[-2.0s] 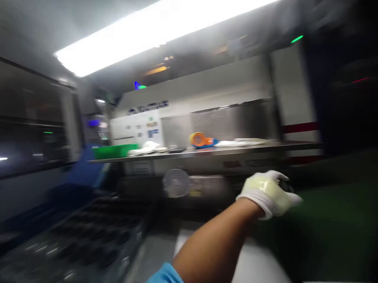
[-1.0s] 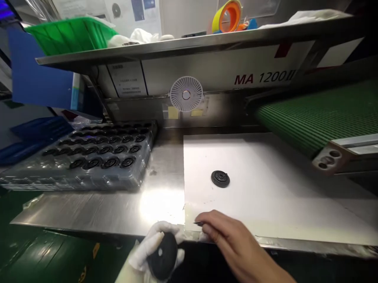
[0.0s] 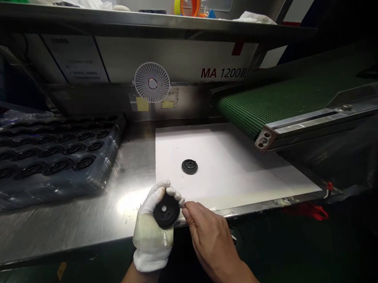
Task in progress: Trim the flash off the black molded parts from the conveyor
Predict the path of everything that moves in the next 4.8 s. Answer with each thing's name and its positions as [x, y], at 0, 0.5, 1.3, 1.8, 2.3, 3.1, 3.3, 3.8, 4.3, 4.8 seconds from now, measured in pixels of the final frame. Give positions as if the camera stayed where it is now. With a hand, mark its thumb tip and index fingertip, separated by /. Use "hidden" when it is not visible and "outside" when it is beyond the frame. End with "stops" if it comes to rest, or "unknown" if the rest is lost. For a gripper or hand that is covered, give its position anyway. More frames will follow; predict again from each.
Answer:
white utility knife: [204, 219] [205, 222] [201, 227] [199, 228] [199, 226] [193, 231] [199, 227] [197, 227] stops
left hand: [163, 189]/[165, 186] [162, 191]/[165, 187] [163, 193]/[168, 182] [160, 186]/[161, 182] [160, 189]/[163, 181] [157, 188]/[158, 179] [158, 191]/[164, 181] stops
right hand: [188, 209]/[190, 222] [188, 214]/[190, 228] [183, 217]/[183, 230] [180, 217]/[180, 227] [181, 215]/[179, 223] [176, 220]/[174, 231] [182, 216]/[180, 226] [179, 215]/[176, 224] stops

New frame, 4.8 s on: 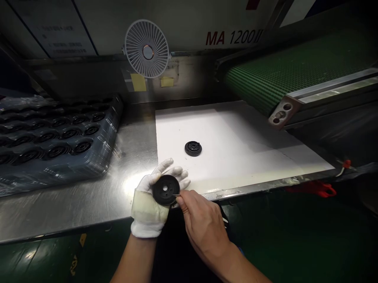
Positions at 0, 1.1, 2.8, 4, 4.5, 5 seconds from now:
black molded plastic disc: [166, 190] [162, 187] [138, 145] stops
black molded plastic disc: [193, 149] [193, 149] [200, 146] [168, 186] [165, 189] [166, 190]
white utility knife: [201, 208] [199, 212] [239, 206] [202, 205] [202, 207] [205, 207]
left hand: [162, 172]/[168, 161] [157, 169]/[159, 162] [202, 144]/[198, 139] [163, 167]/[165, 160] [161, 169]/[162, 163] [161, 171]/[165, 163]
right hand: [182, 198]/[181, 206] [181, 208]/[181, 203] [225, 198]/[213, 193] [184, 195]/[183, 205] stops

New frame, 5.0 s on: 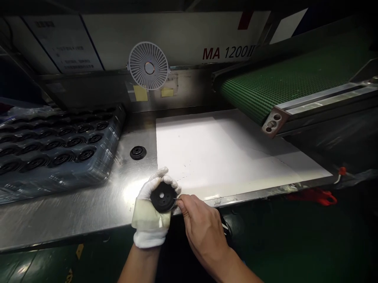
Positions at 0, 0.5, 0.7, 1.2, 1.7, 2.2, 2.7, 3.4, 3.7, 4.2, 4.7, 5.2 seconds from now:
left hand: [159, 178]/[163, 170] [162, 179]/[165, 170] [161, 173]/[162, 169] [161, 176]/[160, 170] [160, 175]/[159, 171] [162, 174]/[163, 170] [161, 173]/[161, 169] [161, 177]/[164, 168] [160, 174]/[162, 169] [164, 174]/[167, 172] [167, 174]/[169, 169] [163, 177]/[168, 170]

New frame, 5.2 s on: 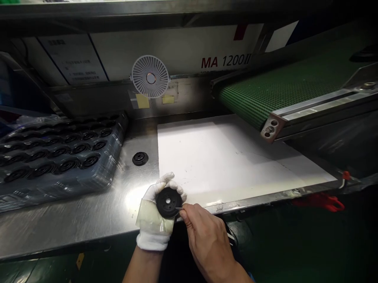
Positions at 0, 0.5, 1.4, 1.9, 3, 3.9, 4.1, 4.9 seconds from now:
black molded plastic disc: [169, 203] [166, 210] [175, 265] [170, 219] [171, 229] [170, 234] [170, 233] [172, 236]
white utility knife: [204, 222] [211, 247] [261, 258] [242, 216] [222, 217] [220, 218] stops
left hand: [164, 183]/[169, 176] [160, 188]/[163, 180] [165, 237]/[171, 215] [163, 195]/[179, 196] [163, 205]/[185, 221] [166, 203]/[188, 228] [165, 204]/[187, 229] [168, 209]/[188, 237]
right hand: [185, 213]/[182, 221] [189, 240]/[189, 242] [266, 231]/[243, 203] [206, 210]/[200, 207] [187, 216]/[187, 218] [186, 220]/[186, 222] [186, 219]/[186, 222] [187, 221]/[188, 226]

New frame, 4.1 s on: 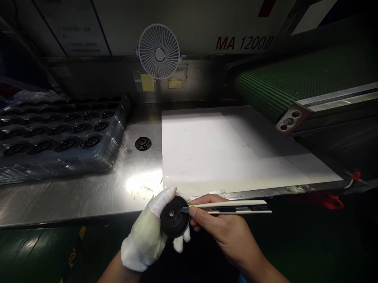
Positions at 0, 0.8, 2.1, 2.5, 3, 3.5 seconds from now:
black molded plastic disc: [175, 216] [176, 220] [177, 217] [178, 205] stops
white utility knife: [228, 208] [225, 207] [226, 206] [237, 200] [221, 206] [225, 207]
left hand: [171, 189]/[192, 214] [172, 193]/[192, 221] [171, 190]/[192, 212] [178, 196]/[185, 185] [182, 202]/[183, 193] [183, 205]/[187, 198]
right hand: [192, 205]/[191, 207] [193, 207]/[192, 211] [192, 206]/[192, 209] [211, 198]/[209, 197] [201, 202]/[199, 200] [201, 205]/[199, 204]

